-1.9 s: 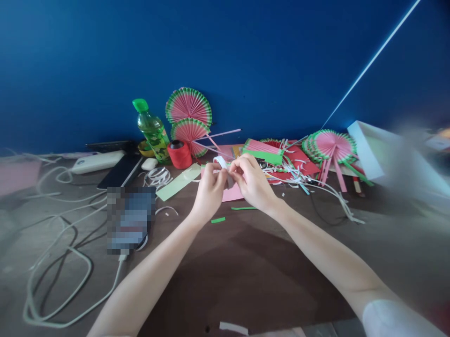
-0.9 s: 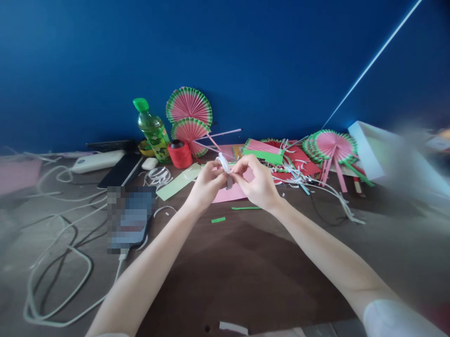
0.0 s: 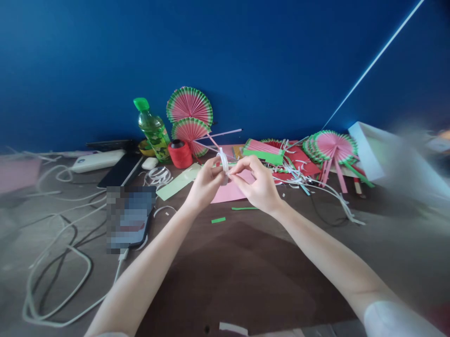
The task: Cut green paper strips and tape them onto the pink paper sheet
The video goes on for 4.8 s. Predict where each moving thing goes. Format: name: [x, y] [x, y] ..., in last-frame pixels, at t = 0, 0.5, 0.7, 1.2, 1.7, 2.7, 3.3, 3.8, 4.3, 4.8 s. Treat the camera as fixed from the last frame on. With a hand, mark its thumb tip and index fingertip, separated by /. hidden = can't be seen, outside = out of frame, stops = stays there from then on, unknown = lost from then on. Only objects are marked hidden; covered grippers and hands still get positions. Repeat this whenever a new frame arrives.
white tape roll: [223, 169] [223, 170] [223, 168] [220, 175] [228, 181] [220, 173] [224, 180] [232, 187] [233, 189] [198, 175]
piece of white tape: hidden hidden hidden hidden hidden hidden hidden [249, 164] [249, 164] [268, 157]
left hand: [228, 173]/[226, 159] [230, 174]/[227, 155] [228, 173]/[227, 156] [222, 169]/[222, 157] [232, 179]/[237, 163] [223, 170]/[214, 151] [230, 178]/[231, 156] [229, 181]/[245, 163] [228, 180]/[245, 163] [205, 178]/[211, 163]
right hand: [232, 176]/[235, 175] [236, 170]/[238, 164] [234, 173]/[234, 168] [236, 170]/[236, 165] [239, 166]/[241, 152] [233, 176]/[235, 167] [245, 163]/[249, 155] [260, 152]/[264, 142] [262, 150]/[262, 143] [280, 138]/[280, 133]

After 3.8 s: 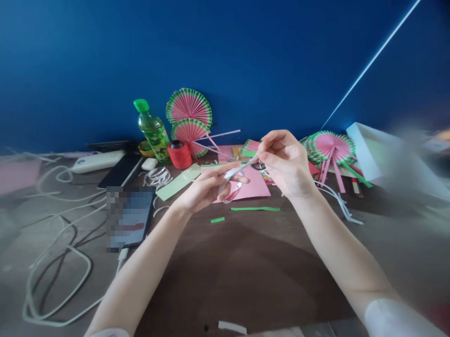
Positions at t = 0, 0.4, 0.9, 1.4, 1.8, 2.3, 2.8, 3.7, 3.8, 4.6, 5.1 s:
white tape roll: [231, 186] [232, 188] [198, 175] [185, 188] stops
piece of white tape: [247, 164] [247, 165] [266, 158] [255, 196] [258, 203] [261, 210] [264, 217] hidden hidden [231, 199] [234, 197]
short green paper strip: [217, 220] [217, 220] [217, 220] [217, 220] [220, 218] [224, 216] [223, 216] [223, 216] [223, 216] [224, 215] [225, 207]
long green paper strip: [255, 209] [255, 209] [255, 209] [255, 209] [237, 209] [238, 214] [254, 210] stops
left hand: [228, 181]/[243, 164] [227, 180]/[244, 164] [205, 178]/[211, 164] [214, 207]/[213, 205] [222, 217]/[218, 214] [225, 214]/[220, 211] [229, 199]/[229, 204] [225, 197]/[224, 205] [225, 198]/[224, 206] [220, 219]/[222, 217] [221, 212]/[222, 208]
right hand: [258, 152]/[262, 143] [259, 150]/[259, 143] [277, 139]/[278, 133] [249, 174]/[247, 167] [237, 208]/[246, 209] [237, 212]/[245, 212] [240, 197]/[243, 197] [233, 186]/[231, 187] [228, 195]/[229, 197] [237, 198]/[241, 201] [239, 195]/[241, 197]

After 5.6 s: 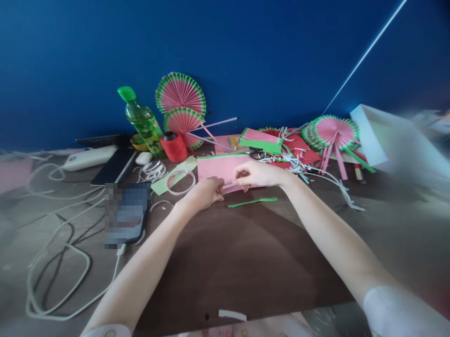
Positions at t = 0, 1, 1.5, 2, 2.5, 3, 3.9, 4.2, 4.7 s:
piece of white tape: [229, 186] hidden hidden [219, 193] [224, 186] [221, 196] stops
left hand: [222, 198]/[222, 193] [217, 201]/[219, 202] stops
right hand: [235, 185]/[238, 186] [235, 181]/[236, 180] [229, 192]/[227, 188] [226, 201]/[224, 193] [225, 189]/[229, 187] [222, 197]/[229, 199] stops

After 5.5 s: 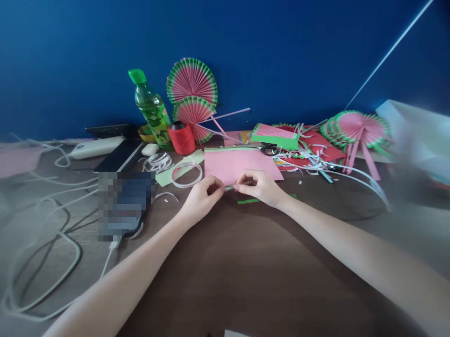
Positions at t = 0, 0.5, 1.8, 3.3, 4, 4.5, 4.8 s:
piece of white tape: [231, 186] [231, 187] [232, 189] [241, 182] [249, 193] stops
long green paper strip: [256, 200] [256, 200] [256, 200] [273, 200] [244, 191] stops
left hand: [224, 189]/[224, 192] [224, 189]/[224, 192] [227, 189]/[230, 192] [232, 190]/[230, 195] stops
right hand: [233, 188]/[239, 190] [233, 187]/[241, 188] [231, 187]/[237, 188] [236, 193]/[237, 190] [242, 192]/[240, 186] stops

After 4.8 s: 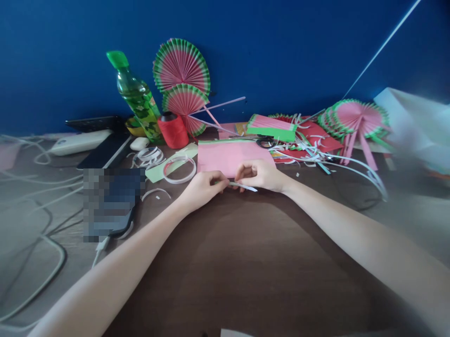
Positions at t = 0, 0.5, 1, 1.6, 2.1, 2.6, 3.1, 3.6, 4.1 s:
piece of white tape: [245, 186] [244, 186] [243, 185] [235, 183] [235, 183] [236, 183] [235, 178] [231, 174] [230, 175]
short green paper strip: [231, 183] [230, 183] [231, 182] [230, 182] [230, 183] [230, 183] [217, 179] [211, 176] [210, 176]
long green paper strip: [238, 185] hidden hidden hidden hidden hidden hidden [263, 184] [260, 181]
left hand: [228, 182]/[226, 190] [228, 182]/[227, 190] [227, 182]/[227, 188] [226, 183]/[227, 188] [226, 183]/[227, 189] [226, 183]/[227, 189] [228, 179]/[226, 184] [221, 175]/[221, 181] [220, 176]/[220, 181]
right hand: [237, 186]/[238, 181] [237, 186]/[238, 180] [236, 186]/[237, 180] [235, 185]/[236, 180] [235, 187]/[236, 180] [235, 187]/[236, 179] [234, 178]/[233, 177] stops

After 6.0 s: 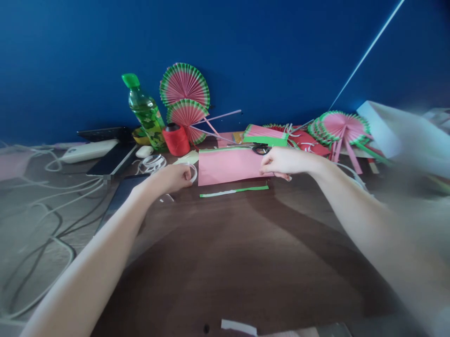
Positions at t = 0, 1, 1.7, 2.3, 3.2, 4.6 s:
wide green paper piece: [266, 140] [266, 141] [258, 133] [226, 177] [205, 165] [235, 198]
left hand: [190, 183]/[186, 183] [165, 159]/[172, 161] [191, 158]/[197, 159] [218, 174]/[226, 164] [209, 160]/[214, 163] [241, 191]/[248, 189]
right hand: [261, 173]/[265, 179] [278, 150]/[275, 139] [269, 140]/[266, 133] [232, 176]/[231, 173] [252, 181]/[262, 179] [266, 150]/[262, 144]

